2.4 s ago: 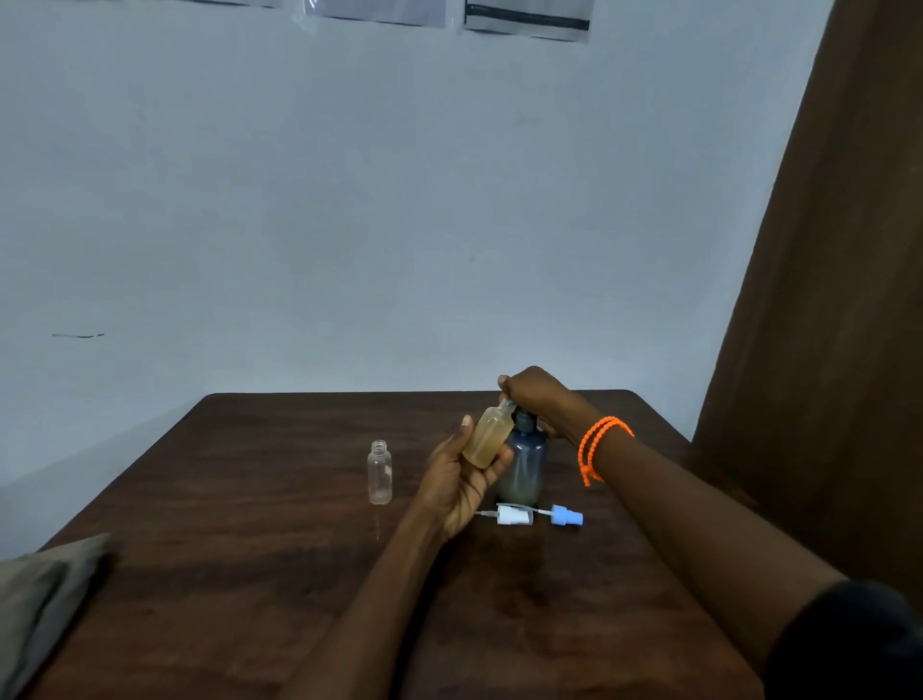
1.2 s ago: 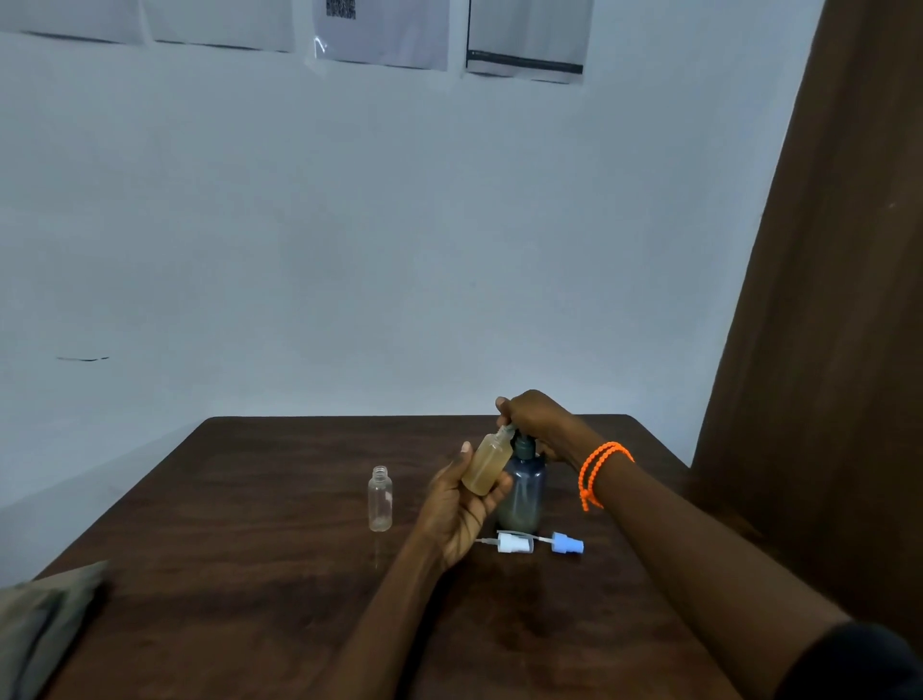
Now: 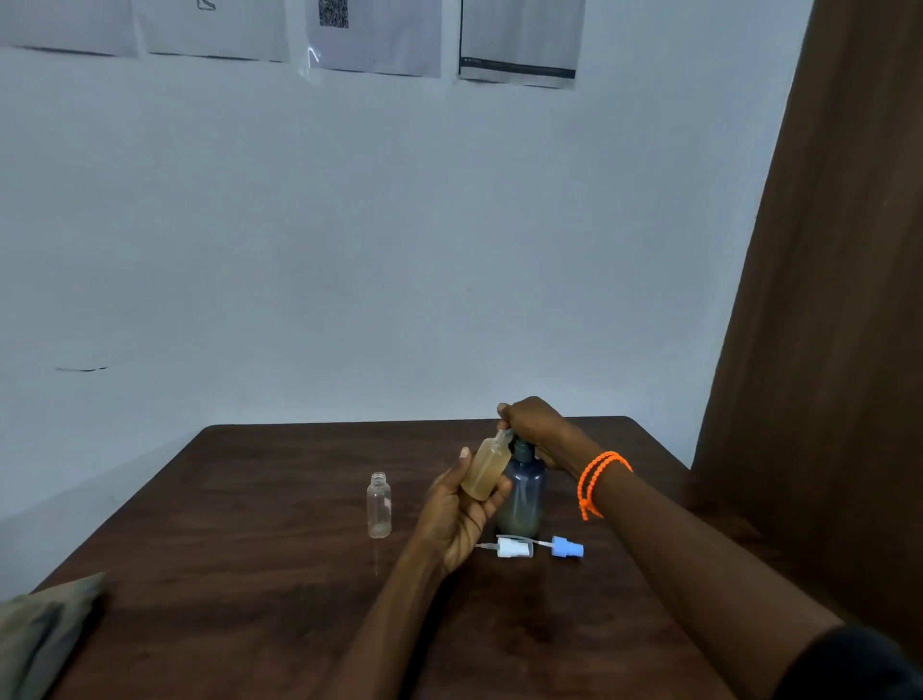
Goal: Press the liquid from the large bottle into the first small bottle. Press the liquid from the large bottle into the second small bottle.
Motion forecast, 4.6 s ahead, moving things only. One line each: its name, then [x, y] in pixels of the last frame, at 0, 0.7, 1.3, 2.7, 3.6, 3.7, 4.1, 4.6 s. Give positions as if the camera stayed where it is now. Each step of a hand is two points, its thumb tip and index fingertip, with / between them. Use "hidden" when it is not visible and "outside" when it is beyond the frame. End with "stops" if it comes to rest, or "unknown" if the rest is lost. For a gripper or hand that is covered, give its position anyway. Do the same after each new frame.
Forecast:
small clear bottle of yellow liquid: [487, 466] [474, 469] [455, 508] hidden [418, 496] stops
small clear plastic bottle: [378, 507] [378, 507] [378, 507] [423, 490] [495, 454] stops
left hand: [472, 450]/[495, 453] [463, 461]/[485, 461] [433, 485]/[468, 488] [432, 502]/[423, 486] [502, 462]/[492, 429] stops
right hand: [502, 409]/[499, 431] [528, 448]/[553, 438] [446, 513]/[453, 487] [529, 371]/[531, 383] [501, 423]/[496, 424] [502, 425]/[495, 426] [507, 424]/[498, 432] [498, 426]/[495, 429]

